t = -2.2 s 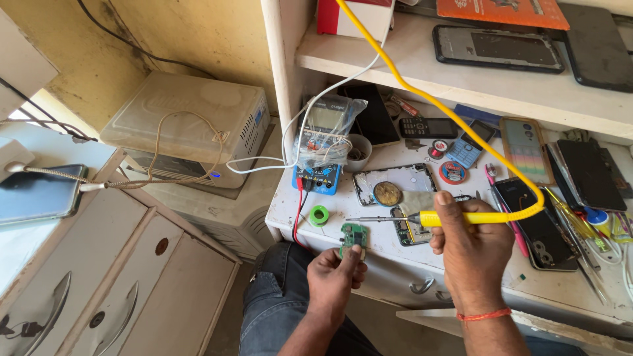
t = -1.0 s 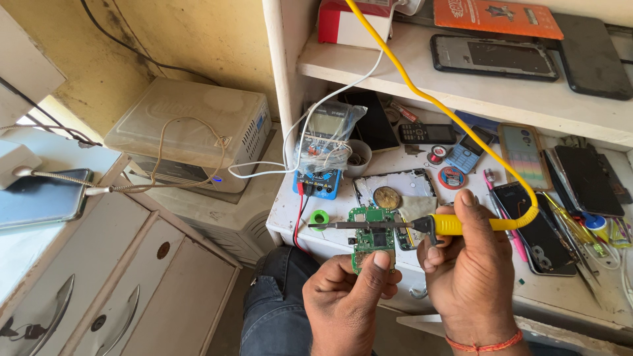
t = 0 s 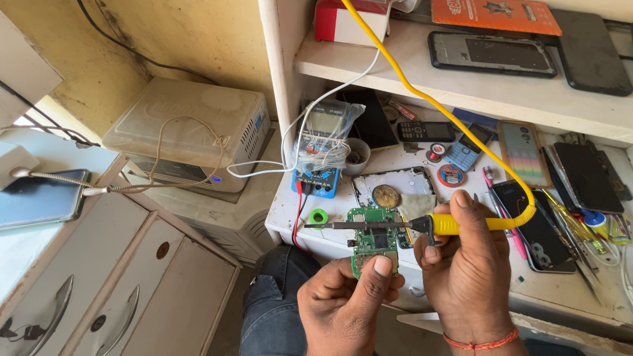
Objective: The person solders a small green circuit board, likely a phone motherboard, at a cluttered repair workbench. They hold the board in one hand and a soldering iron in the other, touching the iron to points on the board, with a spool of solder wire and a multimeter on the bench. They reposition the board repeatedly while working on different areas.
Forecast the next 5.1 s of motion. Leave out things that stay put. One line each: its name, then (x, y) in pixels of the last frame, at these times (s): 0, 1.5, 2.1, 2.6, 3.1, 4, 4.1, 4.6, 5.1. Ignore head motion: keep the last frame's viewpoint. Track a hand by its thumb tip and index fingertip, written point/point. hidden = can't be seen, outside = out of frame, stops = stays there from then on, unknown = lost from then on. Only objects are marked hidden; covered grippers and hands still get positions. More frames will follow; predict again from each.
yellow soldering iron: (442, 224) (442, 227) (443, 229) (476, 223) (460, 226) stops
right hand: (466, 199)/(450, 214) (466, 200)/(454, 214) (466, 203)/(454, 215) (513, 198)/(479, 216) (495, 198)/(472, 215) (486, 198)/(472, 207) (487, 198)/(474, 207) (483, 199)/(471, 212) (493, 202)/(466, 214)

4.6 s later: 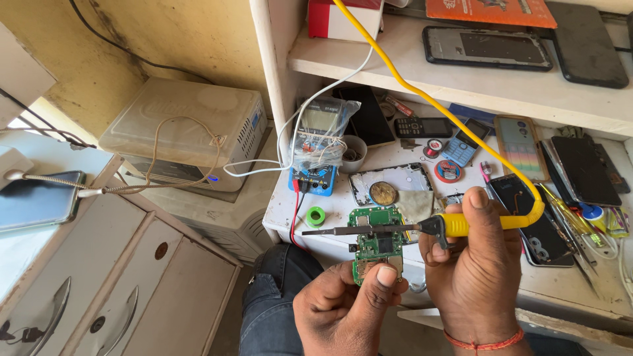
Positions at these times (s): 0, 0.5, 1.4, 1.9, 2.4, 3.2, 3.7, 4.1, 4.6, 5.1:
small green circuit board: (377, 244) (372, 241) (355, 233) (355, 234) (357, 234) (358, 235) (357, 235) (355, 233) (350, 233) (341, 232)
yellow soldering iron: (453, 224) (454, 223) (550, 223) (543, 229) (540, 229) (543, 228) (543, 229) (543, 230) (544, 234) (536, 224)
left hand: (387, 270)/(389, 269) (377, 262)/(382, 266) (361, 255)/(365, 256) (364, 254)/(366, 254) (366, 254)/(368, 253) (367, 255)/(370, 253) (366, 255)/(368, 253) (360, 255)/(365, 254) (357, 254)/(362, 252) (343, 247)/(350, 254)
right hand: (481, 197)/(470, 210) (492, 200)/(464, 212) (618, 194)/(582, 211) (600, 200)/(581, 213) (603, 191)/(580, 212) (602, 195)/(580, 211) (596, 196)/(582, 208) (599, 198)/(580, 214) (600, 204)/(581, 213) (599, 226)/(571, 228)

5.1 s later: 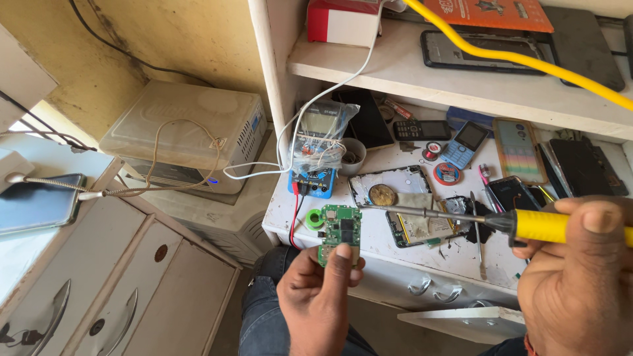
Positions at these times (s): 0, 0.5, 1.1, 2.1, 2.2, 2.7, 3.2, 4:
yellow soldering iron: (532, 225) (525, 231) (519, 234) (507, 239) (506, 239) (497, 241) (485, 247) (468, 208)
left hand: (342, 249)/(349, 257) (336, 245)/(344, 256) (340, 249)/(347, 259) (364, 260)/(358, 257) (365, 259)/(358, 258) (370, 257)/(359, 262) (374, 256)/(361, 261) (343, 251)/(351, 259)
right hand: (594, 228)/(567, 230) (579, 222)/(556, 232) (570, 222)/(550, 230) (553, 223)/(528, 238) (552, 220)/(528, 237) (544, 222)/(520, 240) (531, 226)/(515, 241) (489, 195)/(493, 202)

